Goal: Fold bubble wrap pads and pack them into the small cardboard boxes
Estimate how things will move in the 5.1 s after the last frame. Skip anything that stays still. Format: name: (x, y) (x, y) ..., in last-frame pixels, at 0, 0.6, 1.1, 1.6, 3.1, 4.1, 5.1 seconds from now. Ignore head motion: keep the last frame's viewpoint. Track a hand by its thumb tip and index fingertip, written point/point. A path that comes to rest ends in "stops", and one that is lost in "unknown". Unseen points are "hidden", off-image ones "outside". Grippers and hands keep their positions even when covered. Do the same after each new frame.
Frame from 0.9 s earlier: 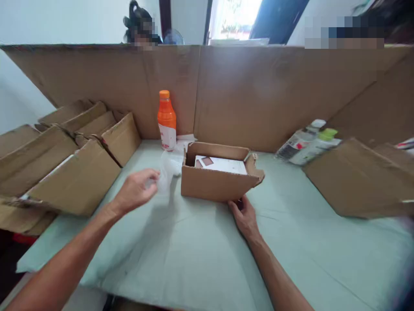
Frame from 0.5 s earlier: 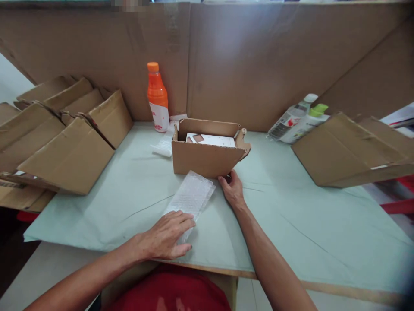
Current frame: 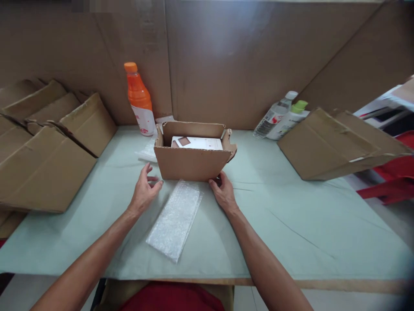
bubble wrap sheet: (175, 219) (176, 216) (174, 219) (164, 217) (157, 224) (154, 211) (166, 221)
small cardboard box with white and brown carton: (192, 155) (183, 148) stops
left hand: (162, 180)/(151, 163) (158, 214)/(157, 195) (156, 248)/(161, 235) (137, 227)/(137, 227) (129, 244)/(129, 235) (118, 224)/(121, 222) (147, 249)/(155, 235)
right hand: (211, 180)/(212, 171) (200, 195)/(201, 188) (199, 213)/(196, 211) (199, 224)/(194, 216) (189, 226)/(188, 209) (191, 201)/(187, 190) (174, 247)/(167, 237)

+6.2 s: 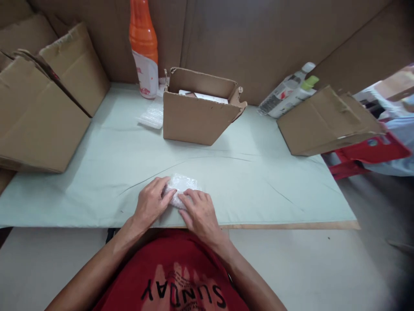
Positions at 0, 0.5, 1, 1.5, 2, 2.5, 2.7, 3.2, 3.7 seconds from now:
bubble wrap sheet: (182, 189) (180, 200) (186, 204) (210, 164) (184, 85) (178, 93) stops
small cardboard box with white and brown carton: (200, 111) (200, 111) (200, 111) (200, 111) (205, 111) (202, 112) (201, 112) (203, 111) (240, 126)
left hand: (171, 189)/(170, 180) (180, 202)/(179, 190) (182, 210)/(183, 197) (173, 158)/(176, 137) (173, 104)/(175, 102) (173, 103)/(177, 103) (173, 109)/(175, 91) (172, 123)/(161, 100) (205, 145)/(202, 120)
right hand: (183, 208)/(177, 198) (184, 208)/(182, 200) (194, 199)/(190, 191) (223, 163)/(222, 157) (189, 79)/(189, 78) (178, 89)/(180, 91) (172, 94)/(175, 94) (271, 97)/(270, 92) (251, 139)/(254, 135)

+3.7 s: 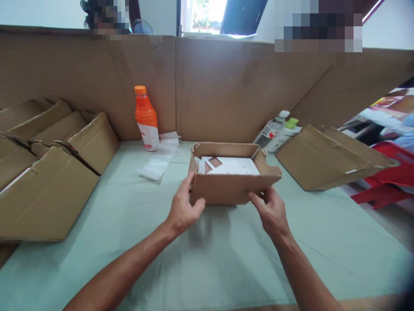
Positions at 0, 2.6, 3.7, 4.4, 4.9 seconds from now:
small cardboard box with white and brown carton: (230, 178) (110, 142) stops
small cardboard box with purple and white packs: (327, 158) hidden (231, 190) (207, 169) (199, 177)
bubble wrap sheet: (157, 164) (157, 164) (157, 164) (156, 173) (124, 198)
left hand: (199, 198)/(194, 173) (137, 235)/(139, 229) (194, 215)/(187, 192) (145, 189)/(151, 185) (88, 231)/(89, 218)

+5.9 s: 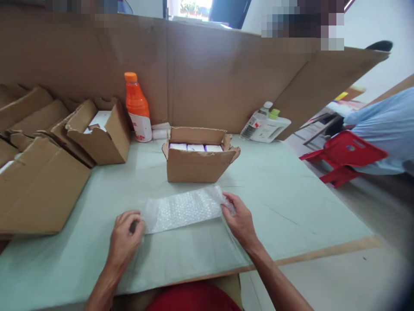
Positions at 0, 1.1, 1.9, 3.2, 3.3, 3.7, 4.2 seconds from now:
bubble wrap sheet: (184, 210) (191, 209) (198, 208) (188, 212) (187, 211) (187, 210) (191, 212)
left hand: (138, 221)/(138, 223) (164, 206)/(163, 195) (185, 237)/(189, 224) (177, 213)/(179, 206) (176, 212)/(178, 204) (163, 211)/(159, 211) (168, 216)/(170, 207)
right hand: (223, 206)/(220, 195) (211, 196)/(207, 185) (238, 202)/(240, 202) (198, 210)/(195, 203) (200, 209)/(196, 203) (207, 206)/(212, 209) (218, 216)/(213, 201)

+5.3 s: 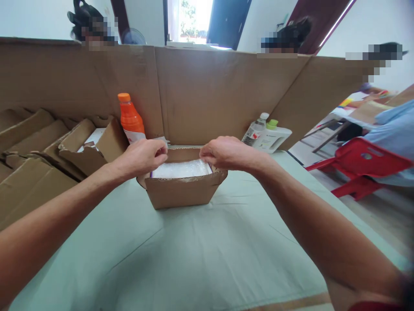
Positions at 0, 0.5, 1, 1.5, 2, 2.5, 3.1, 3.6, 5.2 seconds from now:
small cardboard box with purple and white packs: (182, 180) (182, 180) (207, 185) (67, 213) (61, 196) stops
bubble wrap sheet: (182, 169) (50, 198) (50, 198) (50, 198) (50, 198) (50, 198) (50, 198) (50, 198) (132, 135)
left hand: (163, 159)/(163, 161) (135, 179)/(133, 170) (174, 203)/(168, 183) (72, 268)/(42, 261) (92, 246)/(69, 240) (99, 248)/(79, 240) (101, 244)/(79, 236) (100, 243)/(77, 235) (135, 203)/(141, 197)
right hand: (202, 162)/(202, 166) (232, 170)/(228, 165) (223, 194)/(227, 188) (121, 201)/(120, 182) (109, 224)/(109, 200) (109, 224)/(109, 205) (107, 223)/(106, 204) (105, 226)/(103, 206) (141, 122)/(148, 126)

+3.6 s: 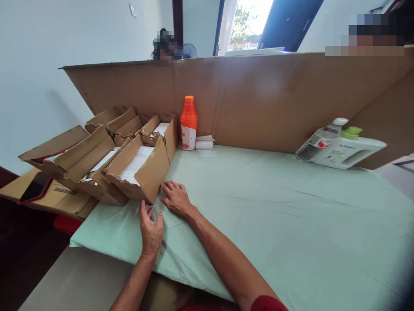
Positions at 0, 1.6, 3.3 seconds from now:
bubble wrap sheet: (137, 164) (192, 131) (194, 152)
left hand: (159, 210)/(143, 199) (184, 187)/(189, 183) (183, 187)/(189, 184)
right hand: (161, 199)/(160, 184) (201, 120)/(204, 124) unknown

